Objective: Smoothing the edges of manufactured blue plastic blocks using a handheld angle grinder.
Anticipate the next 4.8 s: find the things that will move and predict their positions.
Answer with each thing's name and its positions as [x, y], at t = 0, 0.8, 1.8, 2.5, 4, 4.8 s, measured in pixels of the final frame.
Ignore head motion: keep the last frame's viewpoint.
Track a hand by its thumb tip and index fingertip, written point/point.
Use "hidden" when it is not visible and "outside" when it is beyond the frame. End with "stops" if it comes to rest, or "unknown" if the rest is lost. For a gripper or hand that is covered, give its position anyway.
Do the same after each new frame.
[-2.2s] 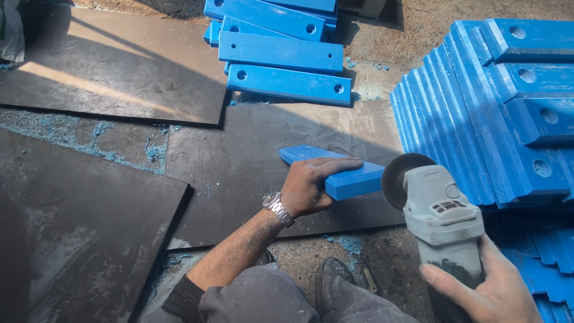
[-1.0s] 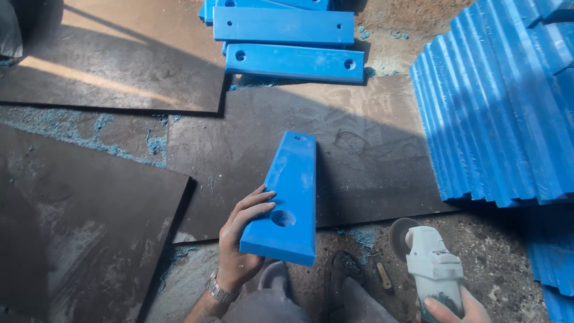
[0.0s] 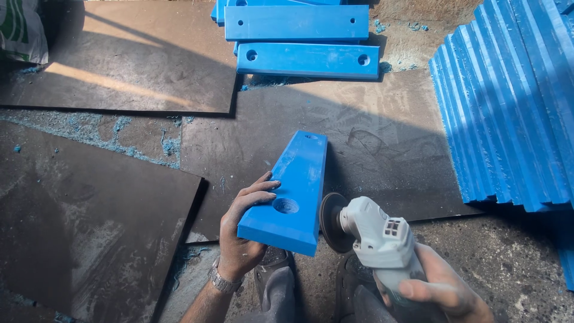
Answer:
angle grinder: [386, 247] [358, 262] [344, 214] [328, 206] [298, 226] [346, 167]
blue plastic block with two holes: [291, 188] [275, 191] [265, 188] [249, 196] [249, 196] [245, 208]
left hand: [282, 222]/[272, 198] [263, 232]/[246, 206] [243, 235]/[222, 206] [193, 242]/[194, 216] [200, 243]/[185, 224] [194, 259]/[180, 235]
right hand: [404, 284]/[377, 253] [377, 293]/[345, 251] [357, 233]/[332, 226] [339, 222]/[318, 217] [299, 253]/[299, 222] [340, 173]/[338, 175]

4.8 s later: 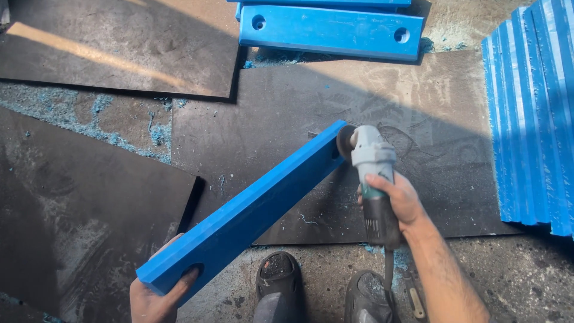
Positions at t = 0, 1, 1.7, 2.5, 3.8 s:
angle grinder: [375, 170] [365, 234] [399, 175] [395, 244] [419, 248]
blue plastic block with two holes: [251, 211] [257, 208] [259, 215] [288, 211] [247, 169]
left hand: [194, 274]/[178, 243] [195, 277]/[187, 246] [195, 280]/[192, 253] [225, 271]/[232, 226] [175, 200]/[165, 182]
right hand: [368, 180]/[362, 176] [361, 263]/[360, 233] [392, 193]/[387, 187] [393, 266]/[382, 248] [415, 266]/[403, 252]

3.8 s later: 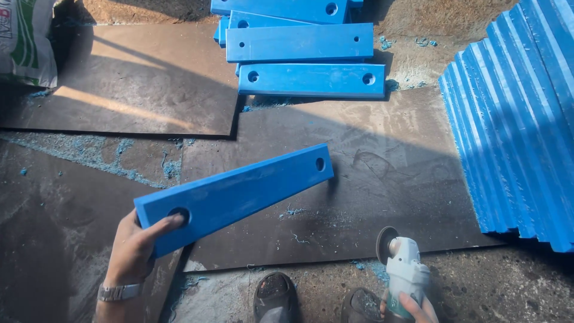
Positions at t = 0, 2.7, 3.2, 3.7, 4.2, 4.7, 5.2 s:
angle grinder: [405, 276] hidden hidden outside outside [503, 279] [501, 273]
blue plastic block with two holes: hidden outside outside [456, 191] [372, 232] [356, 228] [359, 228]
left hand: [176, 220]/[168, 206] outside [570, 150]/outside [328, 221]/[330, 196] [296, 244]/[303, 223] [305, 227]/[308, 213] [305, 228]/[309, 213]

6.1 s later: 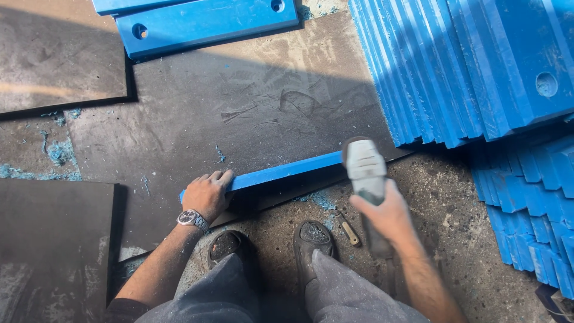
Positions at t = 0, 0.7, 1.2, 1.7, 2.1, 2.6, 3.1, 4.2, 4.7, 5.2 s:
angle grinder: [368, 178] [323, 190] [297, 197] [414, 180] [376, 196] [331, 194] [355, 191] [267, 213] [287, 208] [347, 188]
blue plastic block with two holes: [283, 174] [279, 175] [282, 174] [283, 174] [334, 162] [329, 164] stops
left hand: [227, 191]/[229, 176] [223, 191]/[227, 179] [224, 190]/[230, 176] [228, 192]/[230, 175] [276, 184]/[280, 167] [245, 199]/[248, 181] [244, 199]/[249, 180] [249, 197]/[245, 180] [244, 201]/[247, 181] [243, 200]/[245, 180]
right hand: [353, 200]/[372, 188] [314, 216]/[332, 196] [293, 223]/[308, 198] [398, 195]/[409, 183] [364, 214]/[370, 201] [319, 217]/[338, 198] [335, 213]/[355, 196] [262, 238]/[278, 212] [283, 233]/[292, 205] [339, 205]/[346, 196]

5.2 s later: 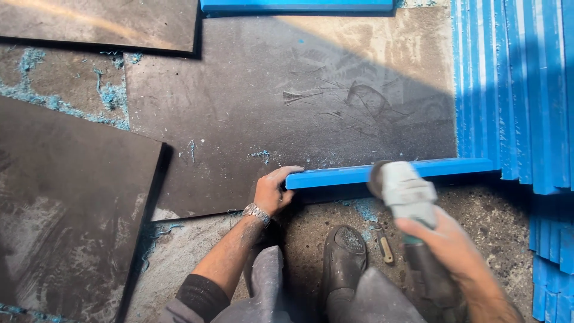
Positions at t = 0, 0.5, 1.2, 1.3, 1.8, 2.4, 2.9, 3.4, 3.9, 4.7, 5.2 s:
angle grinder: [411, 205] [388, 208] [437, 207] [414, 211] [421, 215] [486, 245] outside outside outside [560, 301] [524, 315]
blue plastic block with two holes: [390, 173] [392, 171] [359, 173] [361, 174] [355, 174] [378, 148] [532, 167] [447, 206] [447, 226] [431, 217] [416, 217]
left hand: [291, 187]/[300, 167] [303, 186]/[312, 168] [269, 194]/[283, 170] [270, 196]/[284, 172] [271, 198]/[287, 170] [296, 166]/[298, 133] [534, 165]/[566, 109] [415, 211]/[448, 176] [397, 244]/[454, 218] [413, 242]/[459, 216] [429, 254]/[476, 230]
right hand: [401, 221]/[404, 212] [380, 231]/[391, 214] [422, 219]/[429, 211] [400, 228]/[408, 212] [409, 233]/[415, 217] [471, 261]/[468, 247] outside outside outside outside/[555, 272] outside/[529, 276]

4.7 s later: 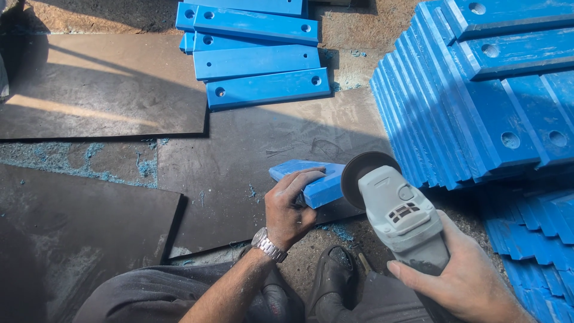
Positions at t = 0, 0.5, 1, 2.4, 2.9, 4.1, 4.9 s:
angle grinder: [408, 229] [393, 242] [391, 243] [480, 205] [434, 200] [386, 207] [399, 201]
blue plastic block with two holes: [314, 179] [306, 180] [306, 180] [311, 146] [283, 200] [288, 204] [290, 202]
left hand: [313, 199]/[322, 174] [322, 203]/[329, 178] [323, 203]/[327, 177] [287, 172]/[282, 150] [308, 196]/[312, 183] [272, 201]/[275, 200] [278, 201]/[280, 199]
right hand: [394, 268]/[408, 217] [381, 280]/[395, 222] [382, 285]/[394, 228] [461, 236]/[465, 222] [420, 221]/[428, 206] [372, 212]/[385, 208] [384, 203]/[393, 201]

